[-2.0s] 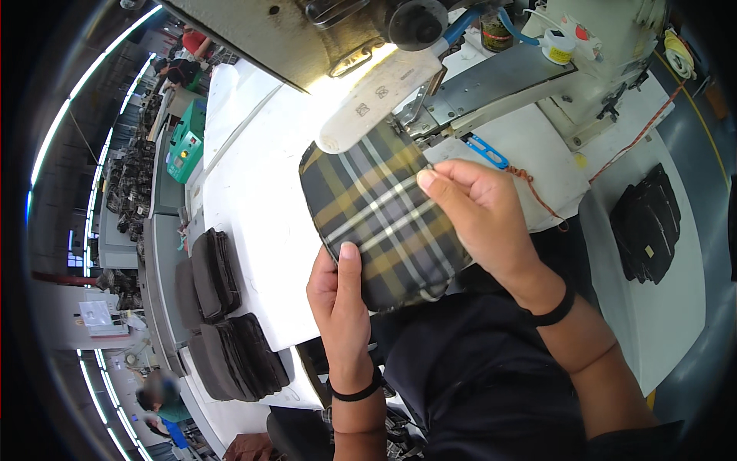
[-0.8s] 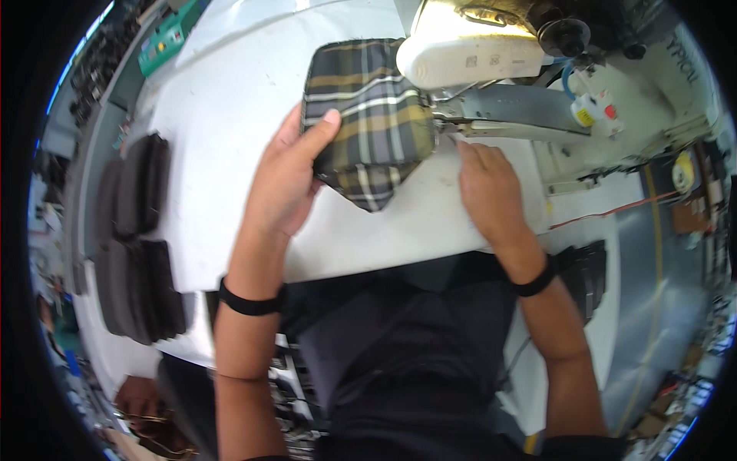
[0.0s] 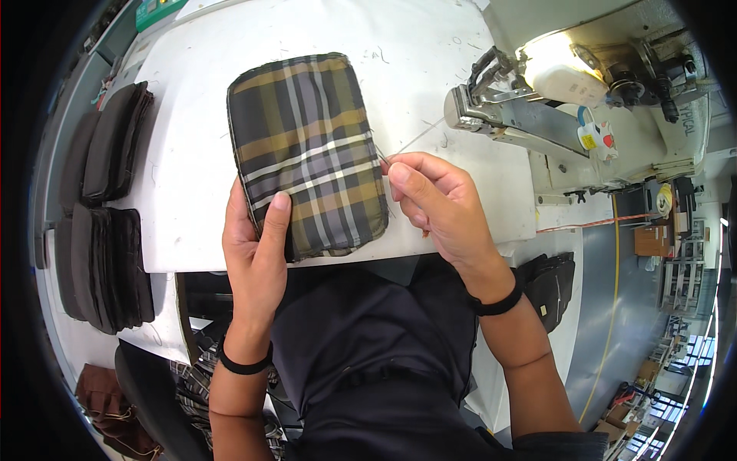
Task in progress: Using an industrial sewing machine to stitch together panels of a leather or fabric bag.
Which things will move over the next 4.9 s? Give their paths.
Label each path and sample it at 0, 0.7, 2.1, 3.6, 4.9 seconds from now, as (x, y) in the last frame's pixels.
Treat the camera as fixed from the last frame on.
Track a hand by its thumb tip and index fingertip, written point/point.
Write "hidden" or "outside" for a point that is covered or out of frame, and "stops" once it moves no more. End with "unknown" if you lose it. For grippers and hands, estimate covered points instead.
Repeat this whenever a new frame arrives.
plaid bag body with dark lining: (306, 156) (359, 254) (373, 275) (388, 271) (332, 319)
blue thread snips: (394, 175) (471, 173) stops
left hand: (278, 194)/(265, 156) (308, 280)/(313, 245) (321, 262)/(321, 237) (370, 298)/(377, 298) (395, 360)/(397, 325)
right hand: (397, 167)/(378, 168) (442, 204)/(429, 197) (446, 219)/(430, 208) (428, 305)/(432, 301) (427, 390)/(442, 338)

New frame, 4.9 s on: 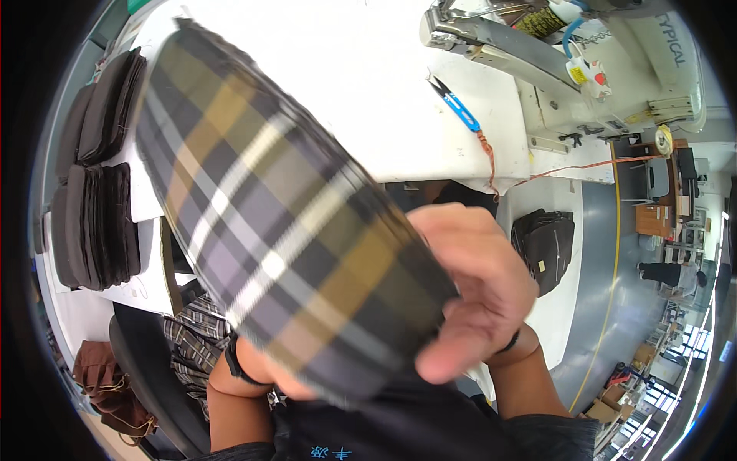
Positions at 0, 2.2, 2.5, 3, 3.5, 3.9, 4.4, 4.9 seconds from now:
plaid bag body with dark lining: (288, 219) (364, 138) (367, 136) (354, 145) (316, 94) (312, 108) (300, 120) (254, 109)
left hand: (368, 287)/(364, 235) (363, 134)/(356, 94) (367, 138)/(361, 100) (341, 117)/(346, 88) (340, 183)/(344, 158) (335, 194)/(331, 171) (302, 208)/(302, 199) (311, 135)/(289, 114)
right hand: (389, 303)/(405, 231) (429, 148)/(410, 143) (426, 147)/(412, 147) (400, 169)/(404, 156) (515, 123)/(512, 121) (580, 7)/(621, 21) outside/(575, 9) (501, 87)/(467, 147)

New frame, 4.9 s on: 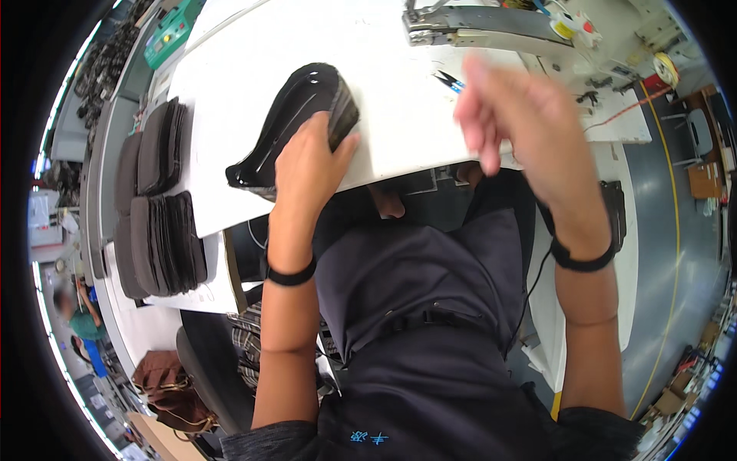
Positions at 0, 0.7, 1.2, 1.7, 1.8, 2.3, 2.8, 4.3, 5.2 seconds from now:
plaid bag body with dark lining: (295, 127) (379, 142) (364, 168) (358, 172) (357, 174) (359, 179) (364, 183) (364, 174) (335, 116)
left hand: (348, 141)/(327, 126) (432, 192)/(424, 172) (419, 218)/(419, 196) (302, 143)/(299, 137) (299, 138)/(293, 142) (279, 163)/(292, 139) (286, 187)/(284, 161) (268, 171)/(281, 168) (307, 164)/(271, 139)
right hand: (470, 61)/(463, 121) (452, 169)/(432, 164) (465, 145)/(457, 138) (434, 136)/(422, 123) (428, 135)/(418, 122) (425, 117)/(425, 108) (438, 112)/(433, 99) (420, 114)/(422, 112) (381, 265)/(375, 246)

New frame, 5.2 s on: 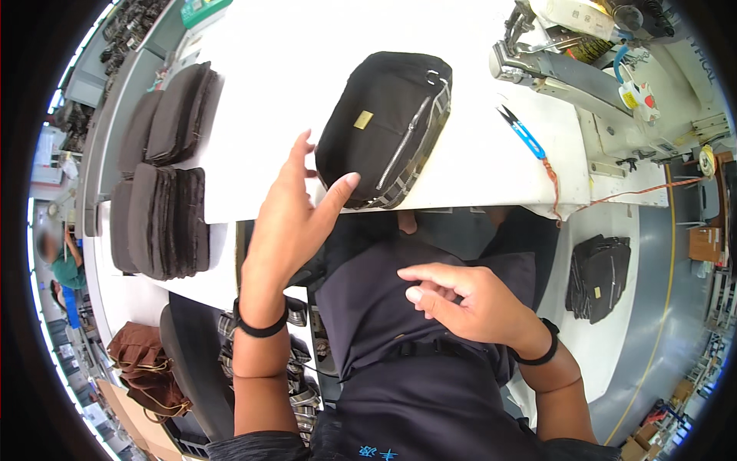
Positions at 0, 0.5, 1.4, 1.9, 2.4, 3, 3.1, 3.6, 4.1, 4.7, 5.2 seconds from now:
plaid bag body with dark lining: (386, 129) (386, 138) (386, 138) (386, 138) (386, 138) (386, 138) (382, 92) (396, 135) (399, 120) stops
plaid panel with white brand label: hidden hidden hidden (107, 184) (422, 249) (380, 156) (384, 154) (403, 206) (402, 187) (398, 181) (396, 182)
left hand: (347, 176)/(307, 138) (297, 110)/(294, 93) (146, 239)/(143, 209) (79, 200)/(79, 191) (384, 275)/(405, 241) (344, 105)/(341, 98) (351, 108)/(349, 107) (361, 161)/(361, 155) (357, 134)/(356, 132) (368, 130)/(360, 133) (365, 133)/(355, 135)
right hand: (415, 301)/(406, 277) (441, 296)/(436, 277) (438, 315)/(433, 296) (478, 296)/(472, 276) (444, 274)/(435, 213) (403, 96)/(406, 83) (407, 102)/(409, 94) (423, 148)/(426, 146) (424, 135)/(435, 135) stops

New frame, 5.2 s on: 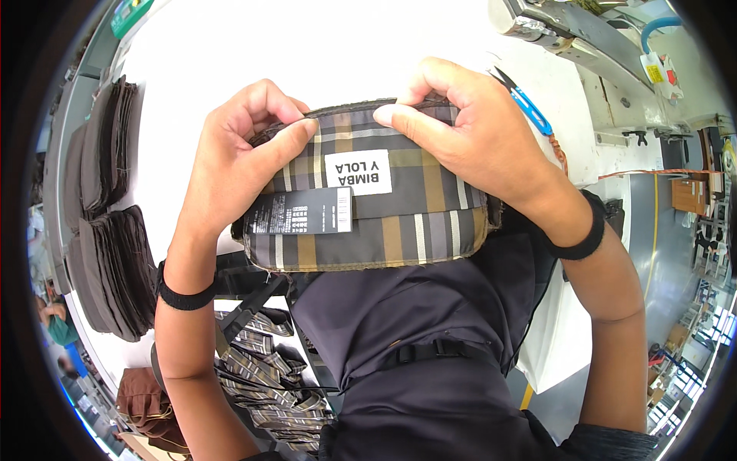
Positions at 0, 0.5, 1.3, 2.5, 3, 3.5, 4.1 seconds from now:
plaid bag body with dark lining: (355, 104) (361, 105) (476, 195) (505, 252) (510, 237) (447, 199) (434, 92)
plaid panel with white brand label: (363, 190) (363, 190) (369, 205) (369, 217) (433, 105) (426, 55) (437, 5)
left hand: (309, 126)/(296, 132) (338, 131)/(336, 116) (316, 144)/(326, 128) (352, 135)/(364, 123) outside outside (428, 50)/(480, 21)
right hand: (390, 118)/(417, 112) (387, 117)/(409, 112) (466, 150)/(469, 152) (428, 144)/(436, 148) (529, 64)/(505, 62) (526, 34)/(491, 37) outside/(449, 13)

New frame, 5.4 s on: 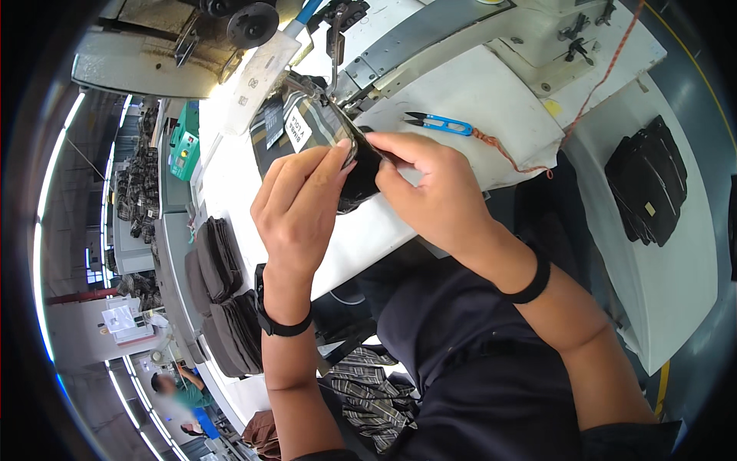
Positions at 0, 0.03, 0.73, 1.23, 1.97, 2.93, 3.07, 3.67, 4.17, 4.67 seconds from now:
plaid bag body with dark lining: (360, 179) (359, 179) (361, 180) (337, 157) (343, 160) (349, 138) (354, 140) (366, 170) (353, 195) (353, 197)
plaid panel with white brand label: (297, 133) (295, 134) (305, 131) (305, 111) (305, 108) (254, 181) (258, 197) (316, 126) (296, 141) (299, 144)
left hand: (347, 167)/(344, 142) (346, 168)/(343, 143) (349, 169)/(347, 141) (323, 147)/(327, 123) (306, 145)/(323, 123) (329, 130)/(326, 119) (339, 136)/(329, 121) (348, 153)/(350, 129) (340, 158)/(333, 138) (342, 164)/(337, 144)
right hand: (384, 163)/(374, 133) (383, 166)/(373, 136) (378, 164)/(363, 137) (344, 152)/(342, 127) (365, 165)/(352, 136) (357, 147)/(346, 130) (360, 142)/(347, 127) (393, 160)/(375, 127) (374, 175)/(365, 149) (378, 176)/(370, 148)

